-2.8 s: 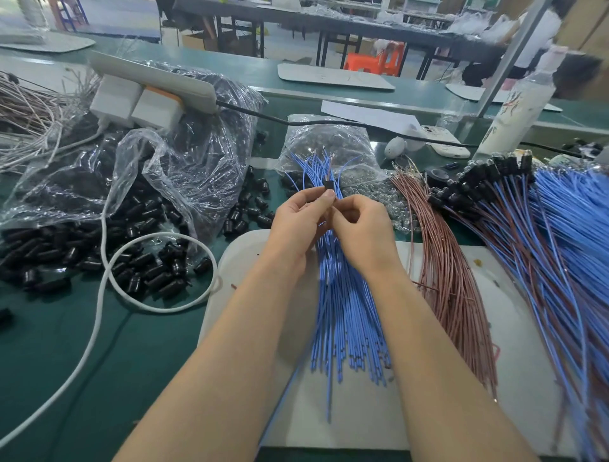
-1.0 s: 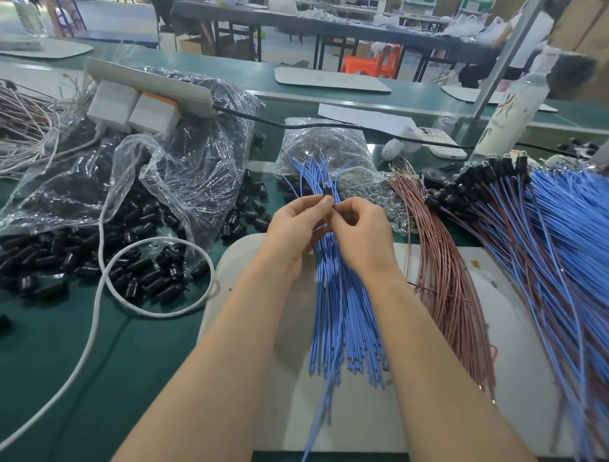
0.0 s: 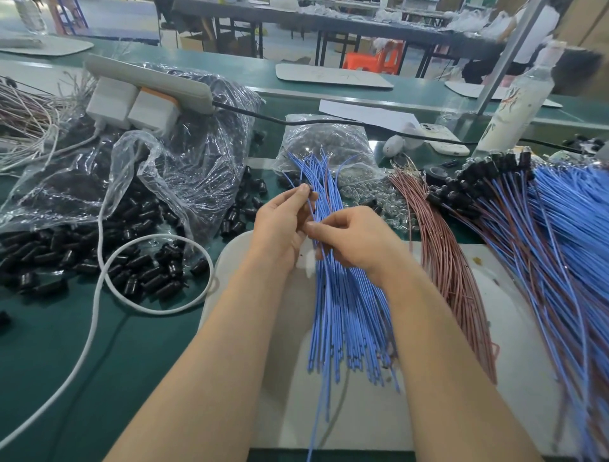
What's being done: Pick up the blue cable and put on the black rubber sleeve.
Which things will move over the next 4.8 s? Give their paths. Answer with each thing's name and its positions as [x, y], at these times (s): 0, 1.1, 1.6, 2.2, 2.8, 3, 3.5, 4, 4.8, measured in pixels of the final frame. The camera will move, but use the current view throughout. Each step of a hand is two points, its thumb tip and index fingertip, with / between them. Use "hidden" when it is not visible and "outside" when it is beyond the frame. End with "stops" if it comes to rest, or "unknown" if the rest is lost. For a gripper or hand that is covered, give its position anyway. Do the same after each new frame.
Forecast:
black rubber sleeve: [304, 185] [324, 186] [329, 185] [315, 188] [290, 190] [296, 192] [338, 188] [356, 205] [345, 209]
blue cable: [325, 324] [335, 321] [339, 321] [337, 321] [282, 320] [280, 321] [312, 328] [320, 332] [306, 322]
brown cable: hidden hidden hidden hidden [350, 239] [354, 238] [367, 227] [415, 170] [429, 167]
left hand: [306, 187]/[310, 191] [324, 190]/[323, 190] [332, 192]/[332, 192] [319, 192]/[323, 200] [293, 185]/[299, 192] [296, 186]/[305, 194] [337, 194]/[343, 194] [354, 210]/[363, 212] [343, 212]/[350, 208]
right hand: [287, 234]/[295, 256] [321, 211]/[316, 218] [326, 201]/[324, 211] [312, 214]/[314, 224] [343, 232]/[355, 245] [350, 230]/[357, 241] [403, 167]/[401, 169] [406, 173]/[402, 170] [425, 170]/[417, 170]

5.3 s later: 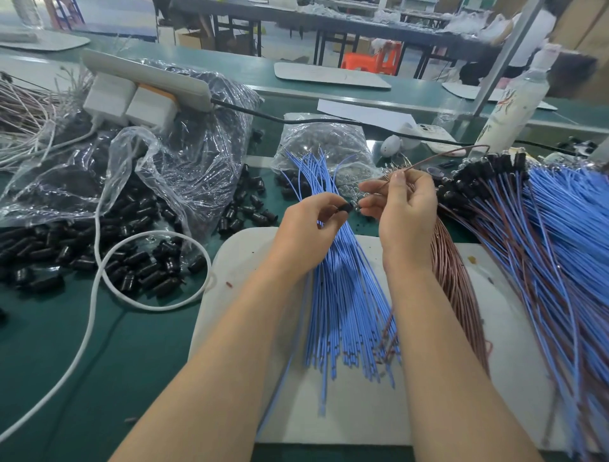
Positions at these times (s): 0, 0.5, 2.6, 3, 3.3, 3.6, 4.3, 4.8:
black rubber sleeve: [344, 207] [344, 208] hidden hidden hidden [293, 176] [321, 184] [321, 181]
blue cable: [302, 319] [301, 320] hidden hidden hidden [288, 314] [299, 321] [304, 320]
brown cable: [411, 167] [418, 168] [302, 233] [319, 263] [319, 268] [318, 317] [299, 319] [307, 320]
right hand: [400, 173]/[391, 175] [408, 171]/[400, 172] [281, 227]/[274, 228] [317, 216]/[314, 231] [315, 225]/[315, 244] [296, 266]/[299, 279] [314, 204]/[322, 213] [320, 214]/[318, 221]

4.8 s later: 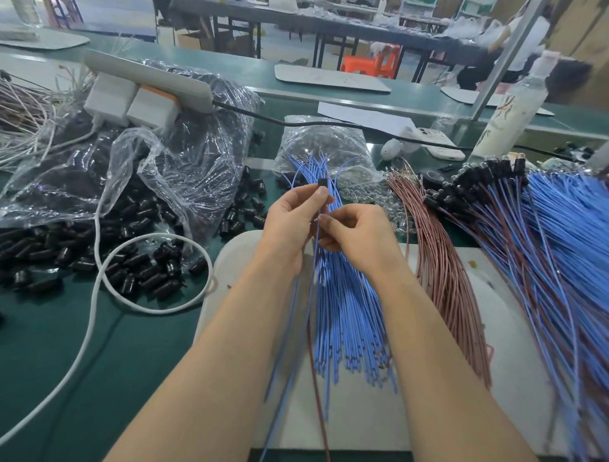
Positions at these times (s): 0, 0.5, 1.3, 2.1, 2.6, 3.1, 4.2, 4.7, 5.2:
black rubber sleeve: [323, 185] [320, 183] [322, 189] [325, 194] [331, 190] [334, 194] [343, 197] [346, 195] [356, 190]
blue cable: [305, 324] [299, 321] [287, 306] [296, 306] [295, 308] [294, 311] [295, 312] stops
brown cable: [308, 324] [305, 324] [300, 326] [307, 325] [307, 324] [305, 328] [325, 332] stops
left hand: [326, 190]/[325, 189] [321, 188]/[320, 187] [321, 196]/[329, 181] [322, 203]/[332, 190] [329, 198]/[339, 182] [333, 199]/[330, 187] [329, 205]/[335, 214] [329, 205]/[335, 217] [337, 209]/[341, 218]
right hand: [321, 217]/[320, 224] [316, 224]/[313, 231] [393, 208]/[381, 200] [362, 210]/[351, 204] [363, 193]/[361, 194] [348, 209]/[346, 199] [339, 196]/[336, 200] [341, 193]/[339, 196] [351, 188]/[346, 195]

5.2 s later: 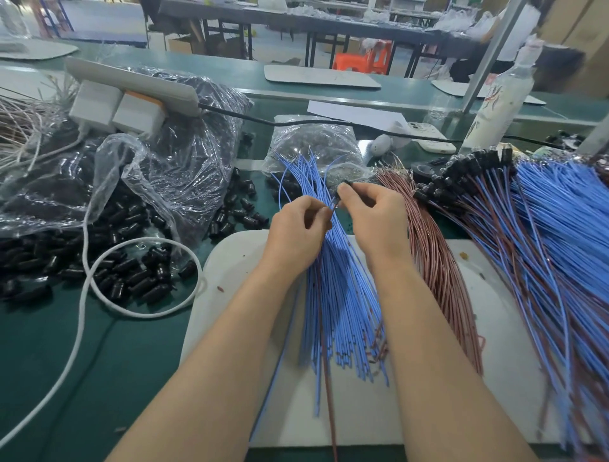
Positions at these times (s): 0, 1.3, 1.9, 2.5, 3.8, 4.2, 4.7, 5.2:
black rubber sleeve: [344, 187] [337, 188] [322, 190] [310, 185] [331, 202] [331, 203] [318, 196] [315, 195]
brown cable: [322, 329] [314, 332] [319, 330] [316, 328] [314, 330] [313, 330] [308, 331] [308, 329]
left hand: [327, 206]/[331, 215] [332, 206]/[331, 213] [327, 198]/[329, 187] [317, 192]/[316, 183] [332, 212]/[340, 198] [332, 214]/[341, 201] [322, 203]/[326, 193] [320, 200]/[322, 191]
right hand: [339, 184]/[335, 191] [331, 187]/[329, 192] [324, 185]/[319, 199] [310, 211]/[309, 216] [335, 212]/[330, 217] [336, 215]/[331, 219] [365, 210]/[352, 197] [380, 213]/[371, 196]

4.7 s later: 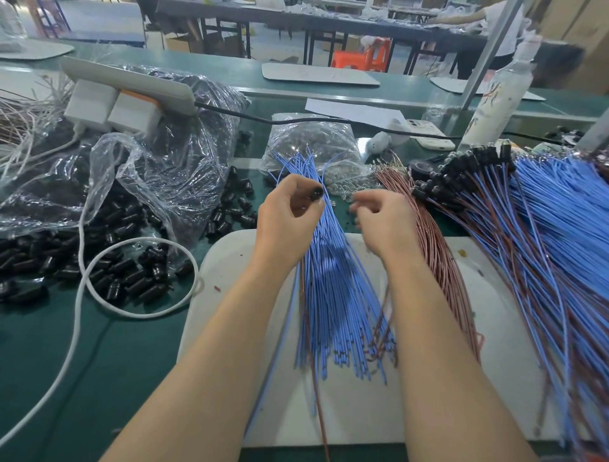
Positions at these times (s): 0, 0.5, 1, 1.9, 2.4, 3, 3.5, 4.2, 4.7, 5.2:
blue cable: [288, 310] [287, 305] [287, 305] [287, 306] [287, 306] [288, 304] [288, 306] [287, 307] [310, 308] [281, 309]
brown cable: [306, 329] [307, 326] [307, 329] [307, 330] [308, 329] [310, 327] [310, 324] [305, 326] [302, 332] [294, 333]
left hand: [320, 200]/[323, 191] [318, 198]/[320, 188] [315, 199]/[318, 190] [315, 201]/[319, 192] [315, 202]/[318, 192] [317, 201]/[320, 191] [316, 205]/[321, 194] [318, 206]/[325, 194] [316, 202]/[310, 200] [314, 202]/[311, 207]
right hand: [363, 208]/[350, 194] [379, 210]/[369, 193] [361, 218]/[348, 205] [375, 218]/[378, 210] [353, 199]/[347, 193] [372, 206]/[364, 197] [357, 197]/[362, 189] [336, 177]/[330, 173] [316, 190]/[324, 191] [332, 184]/[320, 184]

